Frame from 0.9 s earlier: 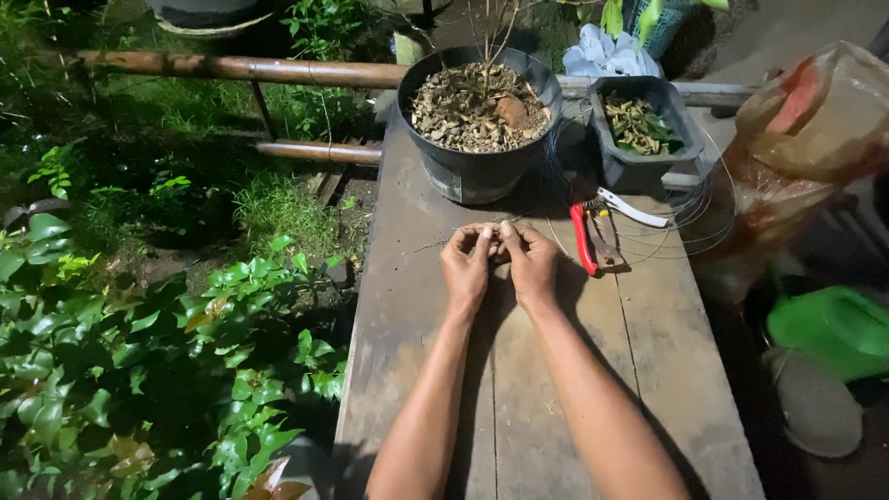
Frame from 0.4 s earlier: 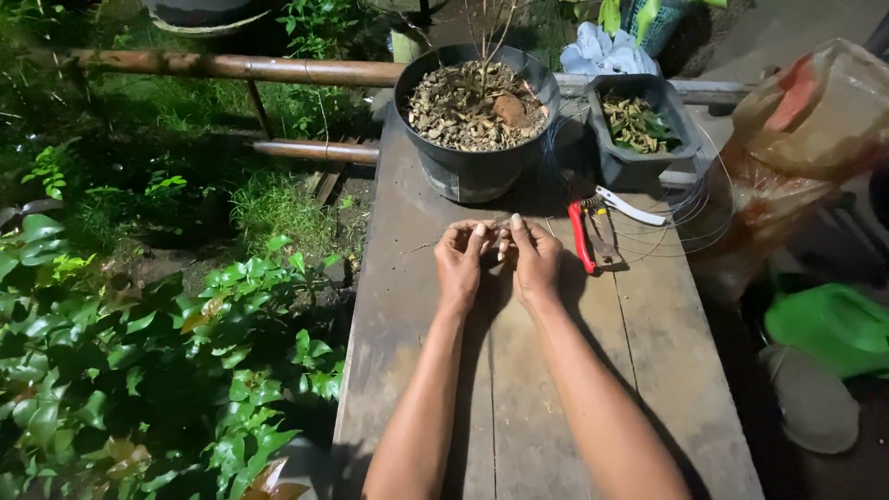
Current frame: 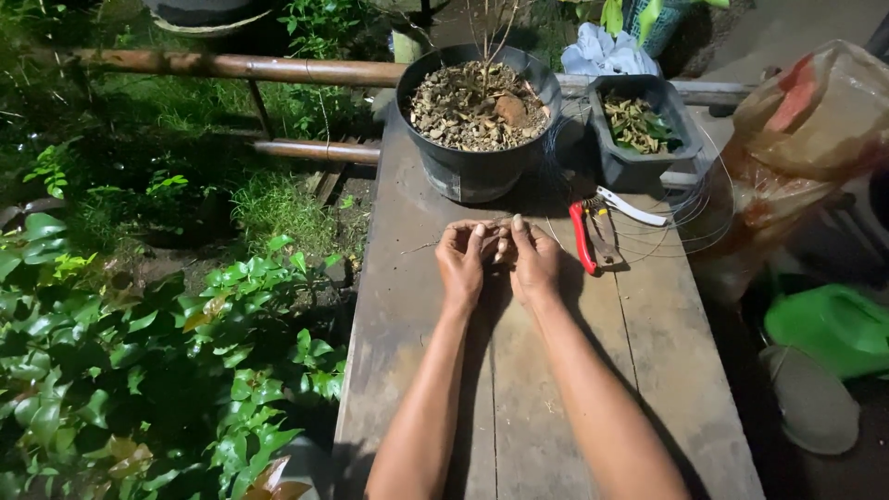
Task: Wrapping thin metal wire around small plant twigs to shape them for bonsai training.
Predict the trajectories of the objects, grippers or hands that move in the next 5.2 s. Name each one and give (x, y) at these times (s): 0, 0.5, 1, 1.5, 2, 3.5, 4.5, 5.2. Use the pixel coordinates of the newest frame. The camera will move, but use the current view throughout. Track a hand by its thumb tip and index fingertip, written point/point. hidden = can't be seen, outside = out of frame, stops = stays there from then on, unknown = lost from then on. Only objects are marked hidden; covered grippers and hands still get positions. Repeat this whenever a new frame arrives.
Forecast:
right hand: (514, 217)/(504, 225) (518, 217)/(511, 224) (514, 216)/(508, 226) (510, 221)/(508, 233) (500, 225)/(499, 231) stops

